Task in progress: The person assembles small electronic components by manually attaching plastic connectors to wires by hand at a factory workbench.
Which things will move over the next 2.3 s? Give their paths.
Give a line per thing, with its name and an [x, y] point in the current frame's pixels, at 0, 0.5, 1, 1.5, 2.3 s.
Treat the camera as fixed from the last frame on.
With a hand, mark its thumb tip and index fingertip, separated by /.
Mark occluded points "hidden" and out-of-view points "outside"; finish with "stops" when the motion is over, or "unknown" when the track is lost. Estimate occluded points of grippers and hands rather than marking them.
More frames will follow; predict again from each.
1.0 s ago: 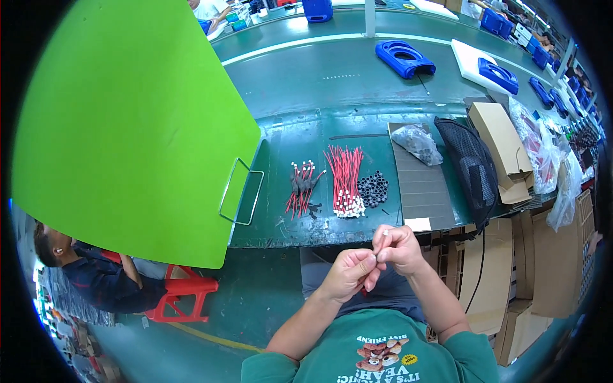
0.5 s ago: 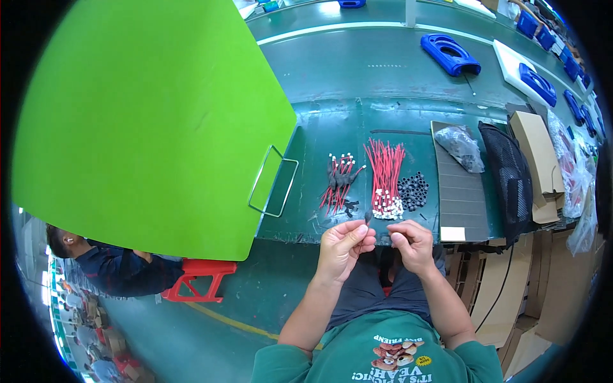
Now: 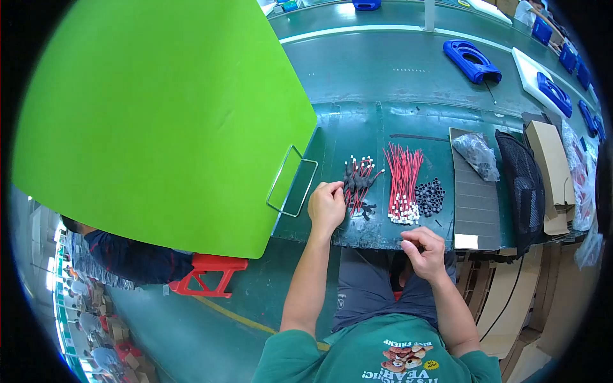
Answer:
red wire with white connector: hidden hidden hidden [385, 213] [470, 253]
left hand: [339, 187]/[338, 183] [364, 206]/[363, 201] [388, 213]/[383, 212] [379, 235]/[377, 235] [436, 184]/[435, 177]
right hand: [407, 241]/[406, 235] [415, 259]/[417, 266] [414, 266]/[415, 273] [410, 262]/[402, 259] [467, 252]/[461, 245]

